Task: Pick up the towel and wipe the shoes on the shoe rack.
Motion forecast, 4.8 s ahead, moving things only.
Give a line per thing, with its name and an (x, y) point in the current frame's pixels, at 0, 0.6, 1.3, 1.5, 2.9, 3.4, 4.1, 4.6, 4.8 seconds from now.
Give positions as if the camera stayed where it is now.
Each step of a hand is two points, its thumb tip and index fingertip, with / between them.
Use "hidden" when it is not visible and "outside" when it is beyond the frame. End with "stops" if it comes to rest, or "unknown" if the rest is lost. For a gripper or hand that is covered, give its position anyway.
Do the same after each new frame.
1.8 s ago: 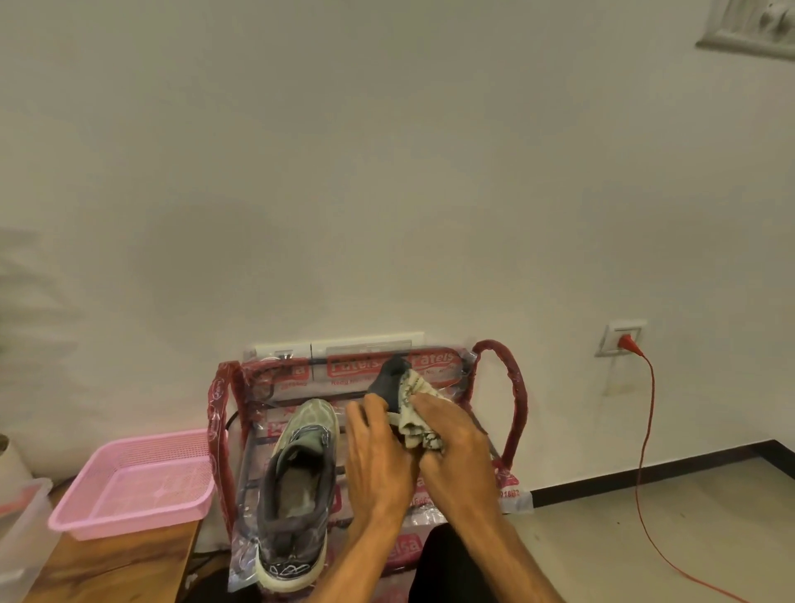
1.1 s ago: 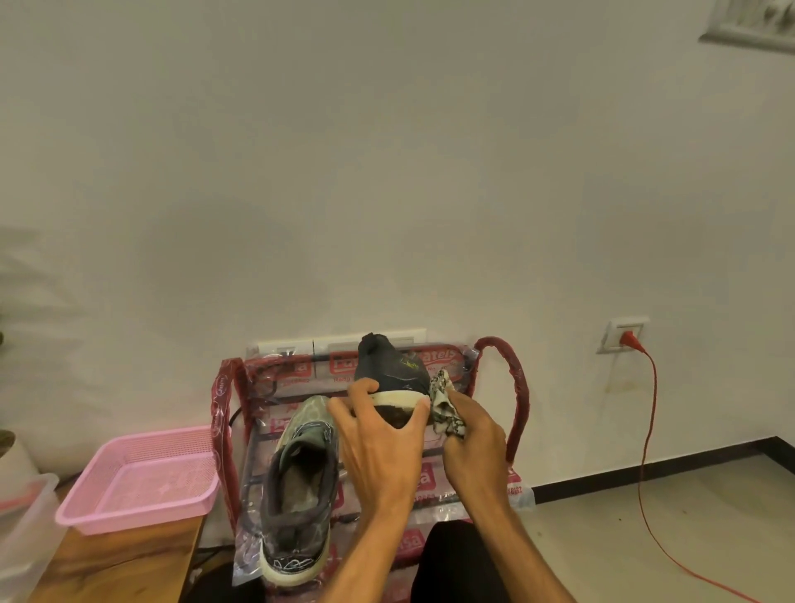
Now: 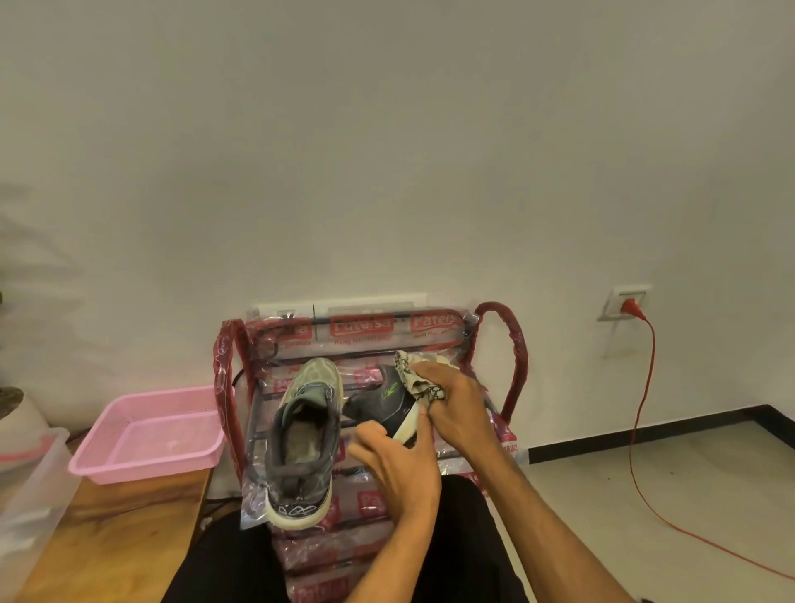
cream checked towel: (419, 375) (430, 399) (417, 421) (424, 403) (441, 402) (439, 421) (419, 412) (419, 419) (417, 422)
grey-green sneaker with dark heel: (391, 403) (414, 402) (402, 400) (401, 402) (417, 402) stops
left hand: (423, 407)/(386, 431) (420, 488)/(406, 442) (392, 509)/(399, 446) (394, 512)/(401, 444) (419, 531)/(439, 473) (423, 494)/(424, 454) (399, 460)/(409, 439) (399, 445)/(409, 432) (397, 447)/(408, 434)
right hand: (431, 401)/(412, 367) (447, 425)/(426, 388) (417, 453)/(401, 421) (426, 439)/(410, 399) (442, 434)/(428, 403) (444, 446)/(430, 408) (427, 447)/(411, 406) (428, 438)/(412, 408) (421, 466)/(408, 424)

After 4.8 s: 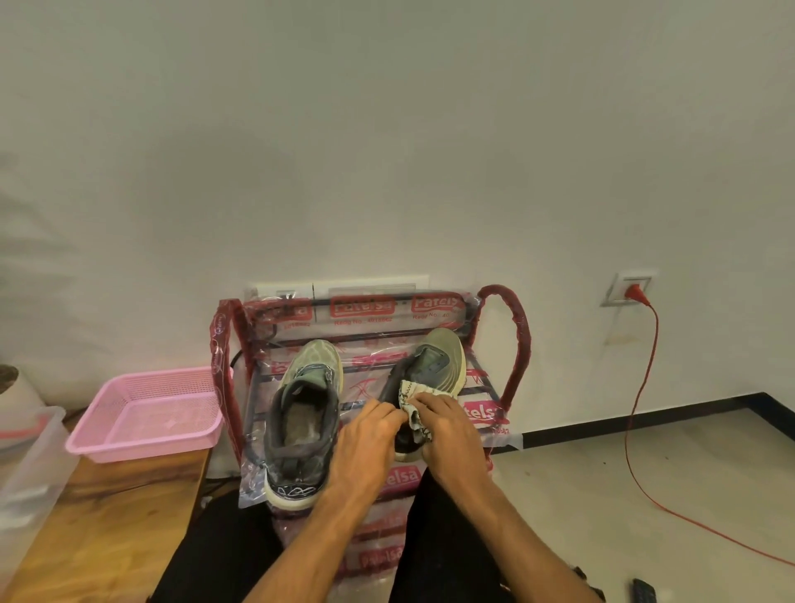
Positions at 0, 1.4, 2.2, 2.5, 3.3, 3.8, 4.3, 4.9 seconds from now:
cream checked towel: (417, 405) (423, 415) (425, 412) (434, 400) (433, 390) (450, 395) (426, 392) (420, 372)
grey-green sneaker with dark heel: (424, 385) (428, 389) (426, 387) (417, 384) (412, 380) (415, 392) (414, 401) (417, 401)
left hand: (398, 430)/(409, 417) (397, 417)/(411, 409) (408, 417)/(408, 416) (418, 419)/(415, 413) (429, 421)/(431, 398) (408, 425)/(441, 403) (426, 434)/(423, 419) (431, 435)/(431, 427)
right hand: (421, 449)/(409, 407) (429, 445)/(425, 398) (438, 445)/(418, 410) (444, 419)/(431, 394) (441, 408)/(424, 395) (455, 409)/(443, 387) (426, 413)/(410, 383) (427, 393)/(408, 379)

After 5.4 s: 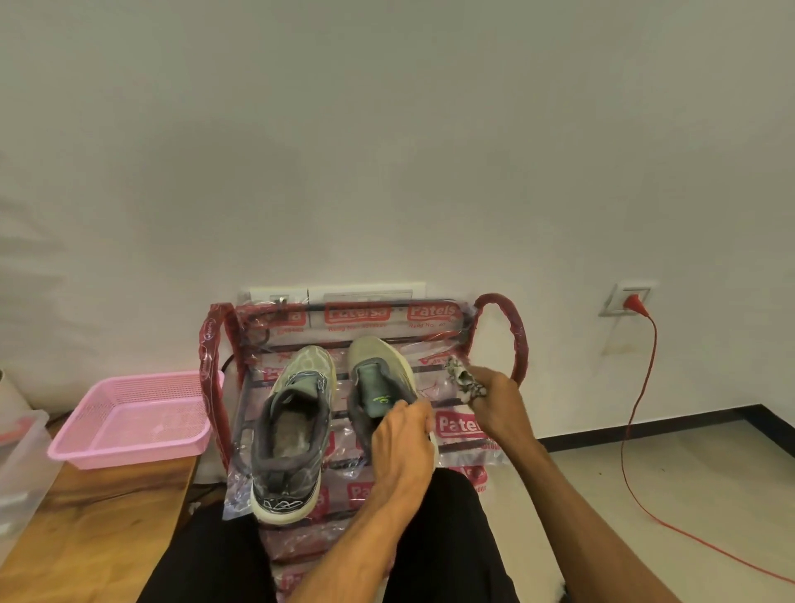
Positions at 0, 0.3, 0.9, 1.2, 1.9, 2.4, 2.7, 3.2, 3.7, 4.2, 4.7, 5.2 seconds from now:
cream checked towel: (465, 380) (442, 399) (443, 406) (456, 401) (471, 400) (469, 403) (472, 400) (477, 395) (454, 335) (360, 359) (354, 386) (355, 390)
grey-green sneaker with dark heel: (388, 398) (394, 413) (400, 415) (418, 411) (429, 412) stops
grey-green sneaker with white heel pattern: (293, 433) (293, 433) (293, 433) (293, 433) (293, 433) (293, 433) (293, 433) (293, 433) (293, 433) (295, 434) (297, 434) (310, 424)
left hand: (410, 424)/(429, 423) (430, 394)/(428, 394) (401, 398)/(418, 372) (418, 387)/(436, 367) (429, 381)/(443, 354) (431, 364)/(437, 357) (435, 370)/(433, 363) (432, 375)/(428, 357) (295, 339)/(315, 330) (301, 411)/(333, 376) (308, 409)/(329, 380) (289, 388)/(308, 371)
right hand: (466, 388)/(454, 376) (449, 412)/(430, 406) (449, 426)/(431, 410) (462, 420)/(450, 402) (472, 416)/(462, 401) (473, 420)/(463, 403) (474, 414)/(466, 400) (477, 407)/(466, 398) (459, 354)/(446, 330) (370, 378)/(348, 372) (367, 412)/(344, 392) (369, 412)/(344, 402)

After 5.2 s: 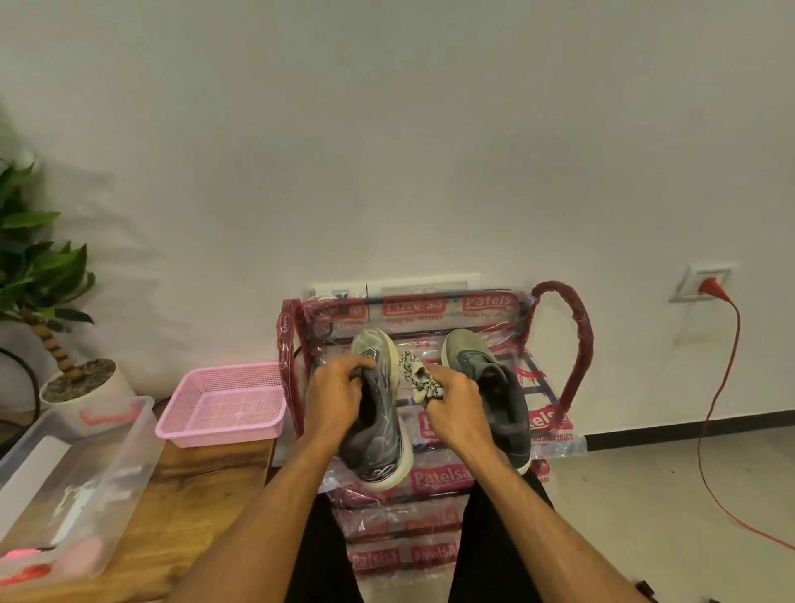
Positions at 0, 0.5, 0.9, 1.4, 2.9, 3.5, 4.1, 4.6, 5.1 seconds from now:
cream checked towel: (420, 378) (402, 388) (387, 381) (378, 388) (374, 363) (364, 374) (392, 359) (368, 375) (395, 354)
grey-green sneaker with white heel pattern: (376, 410) (392, 407) (370, 412) (363, 410) (373, 402) (375, 402) (376, 400) (376, 398) (387, 398)
left hand: (357, 376)/(374, 360) (367, 397)/(368, 377) (323, 412)/(341, 382) (390, 440)/(365, 402) (407, 454)/(388, 406) (408, 452)/(388, 409) (412, 455)/(393, 404) (415, 453)/(400, 415) (408, 451)/(396, 411)
right hand: (434, 399)/(410, 389) (422, 404)/(394, 373) (408, 421)/(374, 385) (396, 403)/(367, 369) (388, 397)/(372, 390) (379, 409)/(365, 401) (409, 387)/(383, 370) (383, 399)/(358, 392) (413, 384)/(380, 374)

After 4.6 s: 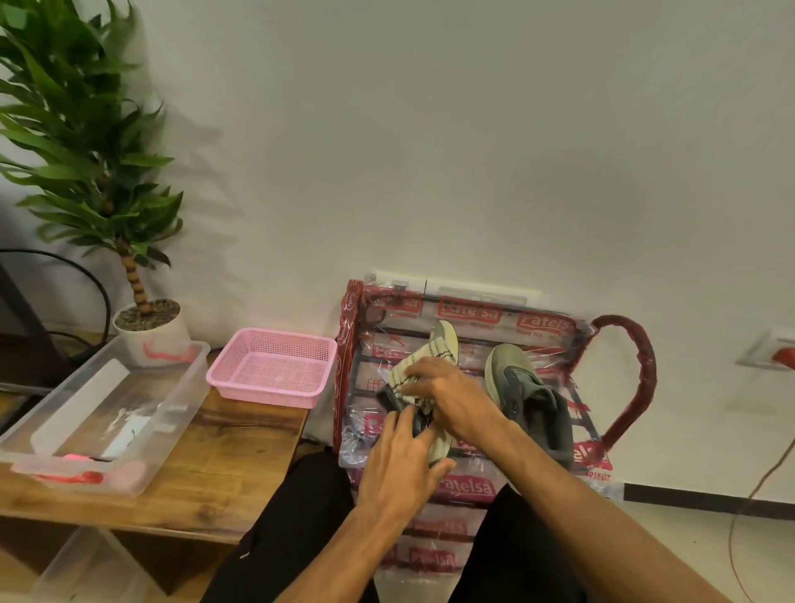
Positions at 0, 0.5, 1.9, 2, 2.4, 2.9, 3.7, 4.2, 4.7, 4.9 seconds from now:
cream checked towel: (417, 368) (447, 354) (442, 362) (452, 342) (449, 349) (433, 368) (471, 354) (449, 372) (462, 379) (496, 341)
grey-green sneaker with white heel pattern: (420, 393) (431, 395) (432, 397) (433, 397) (437, 399) (439, 400) (449, 401) (450, 403) (457, 405) (464, 401)
left hand: (454, 455)/(443, 414) (448, 451)/(440, 410) (483, 467)/(462, 401) (483, 468)/(465, 401) (484, 463)/(467, 399) (485, 469)/(469, 406) (494, 480)/(479, 415) (502, 480)/(486, 422) (505, 485)/(492, 429) (507, 479)/(499, 422)
right hand: (428, 395)/(404, 383) (460, 387)/(429, 370) (459, 408)/(437, 383) (467, 393)/(446, 362) (461, 390)/(443, 370) (450, 413)/(430, 397) (474, 389)/(455, 369) (461, 392)/(442, 382) (473, 408)/(456, 399) (494, 391)/(481, 364)

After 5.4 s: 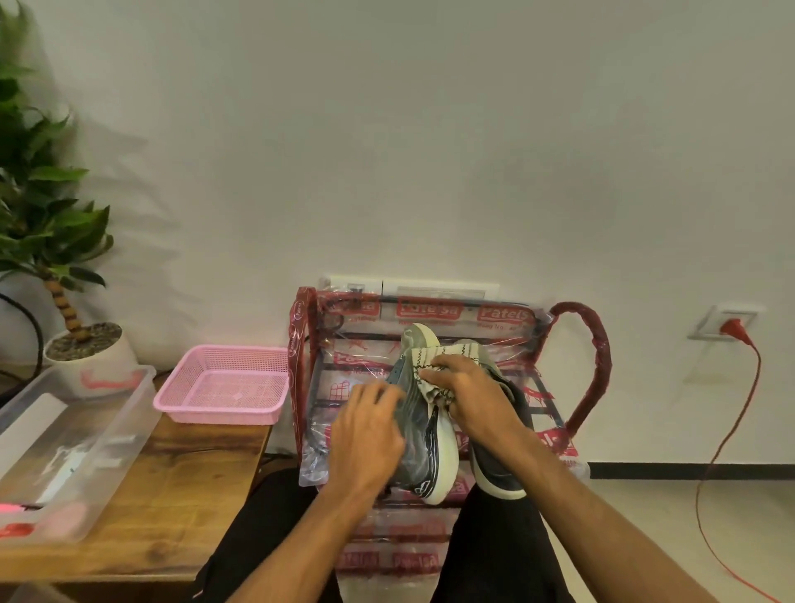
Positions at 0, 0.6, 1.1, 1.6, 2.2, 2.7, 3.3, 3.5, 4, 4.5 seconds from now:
cream checked towel: (437, 366) (440, 368) (425, 369) (389, 371) (394, 363) (376, 369) (378, 387) (374, 396) (375, 387) (397, 373)
grey-green sneaker with white heel pattern: (421, 416) (403, 401) (375, 411) (363, 412) (356, 408) (351, 414) stops
left hand: (392, 412)/(407, 390) (398, 363)/(412, 349) (391, 383)/(406, 369) (363, 388)/(378, 375) (361, 404)/(375, 395) (354, 394)/(365, 393) (344, 402)/(358, 393) (344, 403)/(356, 396) (342, 393)/(356, 389) (346, 393)/(357, 390)
right hand: (452, 390)/(422, 363) (454, 394)/(424, 358) (440, 386)/(419, 356) (403, 389)/(379, 369) (394, 384)/(380, 352) (388, 387)/(368, 365) (392, 393)/(370, 382) (393, 405)/(375, 389) (396, 395)/(369, 384) (411, 390)/(393, 391)

